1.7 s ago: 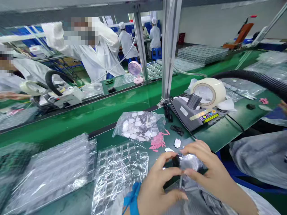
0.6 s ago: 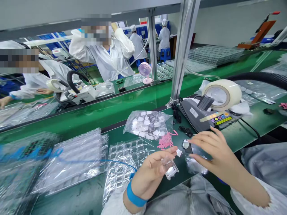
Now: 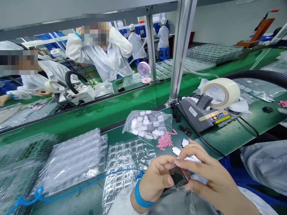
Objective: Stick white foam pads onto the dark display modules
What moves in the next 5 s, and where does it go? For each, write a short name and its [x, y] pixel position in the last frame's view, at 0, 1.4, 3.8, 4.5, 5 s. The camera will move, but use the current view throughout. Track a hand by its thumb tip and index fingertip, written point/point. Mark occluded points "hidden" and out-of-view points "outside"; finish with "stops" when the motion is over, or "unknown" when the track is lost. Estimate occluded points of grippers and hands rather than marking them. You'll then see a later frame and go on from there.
dark display module: [177, 176] [172, 171] [169, 166] [186, 167] [187, 171]
clear plastic display frame: [179, 181] [173, 175] [171, 171] [186, 168] [187, 172]
white foam pad: hidden hidden [177, 160] [196, 161] [198, 147]
left hand: [174, 183]/[182, 166] [170, 171]/[178, 161] [167, 171]/[177, 163] [180, 162]/[193, 161] [179, 162]/[196, 168]
right hand: [186, 183]/[173, 162] [178, 154]/[173, 163] unknown

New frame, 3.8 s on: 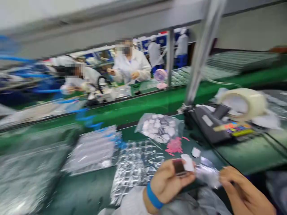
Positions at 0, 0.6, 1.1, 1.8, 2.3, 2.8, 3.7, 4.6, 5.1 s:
dark display module: [179, 167] [196, 170] [197, 176] [193, 180] [211, 181] [205, 175] hidden [208, 164] [202, 166]
clear plastic display frame: [180, 171] [196, 171] [197, 176] [204, 178] [211, 179] [208, 169] hidden [208, 167] [202, 168]
white foam pad: [187, 162] [207, 167] [210, 155] [200, 184] [210, 187] [209, 178] [226, 183] hidden hidden
left hand: [176, 170]/[187, 166] [190, 164]/[204, 167] [188, 165]/[206, 175] [196, 174]/[208, 184] [201, 175]/[218, 188] [208, 171]/[218, 179] [223, 175]/[222, 170] [206, 163]/[204, 164] [198, 166]/[196, 167]

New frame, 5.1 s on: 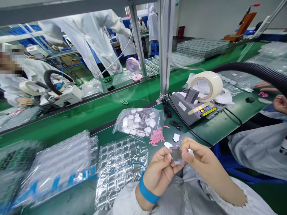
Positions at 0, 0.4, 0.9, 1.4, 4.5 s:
dark display module: [176, 155] [174, 154] [155, 149] hidden hidden
clear plastic display frame: [177, 157] [174, 156] [155, 149] hidden hidden
left hand: [173, 156]/[172, 157] [172, 158]/[169, 160] [158, 154]/[160, 155] [121, 162]/[121, 154] [209, 202]/[217, 182]
right hand: [182, 151]/[186, 161] [175, 154]/[178, 152] [184, 156]/[184, 160] [142, 161]/[143, 162] [201, 175]/[199, 150]

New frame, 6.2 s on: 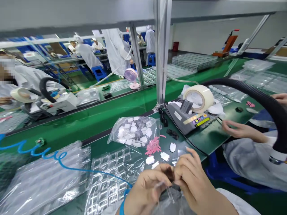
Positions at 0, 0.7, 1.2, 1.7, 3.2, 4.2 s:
dark display module: [170, 174] [170, 179] [170, 183] [169, 184] [163, 168] [162, 190]
clear plastic display frame: [164, 193] [168, 195] [154, 205] [164, 212] [152, 184] [162, 188]
left hand: [158, 194]/[169, 184] [169, 201]/[174, 184] [145, 206]/[168, 197] outside/[178, 208] [144, 176]/[160, 176] [154, 185]/[168, 176]
right hand: [181, 178]/[183, 189] [171, 177]/[165, 169] [185, 201]/[172, 172] [175, 171]/[178, 177] [182, 161]/[184, 167] [169, 195]/[166, 178]

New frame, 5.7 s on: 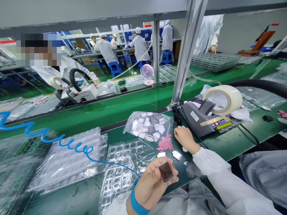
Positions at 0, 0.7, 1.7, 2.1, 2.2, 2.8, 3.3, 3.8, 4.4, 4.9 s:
dark display module: [166, 171] [170, 170] [183, 177] [182, 171] [183, 173] [164, 170] [171, 163] [181, 170] [184, 174] [179, 169]
clear plastic display frame: [166, 172] [170, 170] [183, 177] [183, 172] [183, 173] [164, 170] [171, 163] [181, 170] [185, 174] [179, 170]
white foam pad: hidden hidden hidden hidden hidden hidden [183, 152] [190, 164] hidden hidden
small pink strip: hidden [177, 136] [179, 152] [181, 164] [181, 165] [163, 162] [169, 156] [179, 161] [182, 165] [177, 161]
left hand: [158, 166]/[170, 162] [163, 166]/[174, 162] [179, 166]/[189, 171] [177, 163]/[187, 165] [177, 164]/[187, 166] [158, 162]/[168, 163] [165, 155]/[178, 156] [175, 162]/[187, 163] [179, 168]/[187, 169] unknown
right hand: [174, 134]/[176, 132] [176, 135]/[178, 136] [181, 167]/[183, 170] [221, 142]/[215, 146] [213, 143]/[209, 149] [159, 129]/[160, 127] [188, 147]/[186, 151] [189, 157]/[178, 152] [191, 168]/[184, 162] unknown

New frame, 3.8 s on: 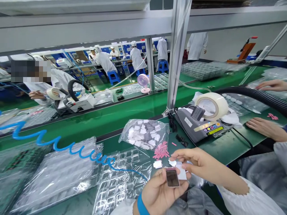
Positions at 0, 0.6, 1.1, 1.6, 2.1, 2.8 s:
dark display module: [172, 178] [176, 182] [170, 178] [165, 173] [183, 187] [178, 183]
clear plastic display frame: [173, 179] [176, 182] [170, 178] [165, 174] [183, 188] [179, 187]
white foam pad: [181, 172] hidden hidden [172, 166] [195, 179] [184, 180]
small pink strip: [171, 169] [174, 173] [168, 169] [163, 165] [181, 177] hidden
left hand: [166, 170]/[178, 171] [170, 176]/[179, 176] unknown
right hand: [181, 165]/[170, 160] [185, 176]/[178, 170] unknown

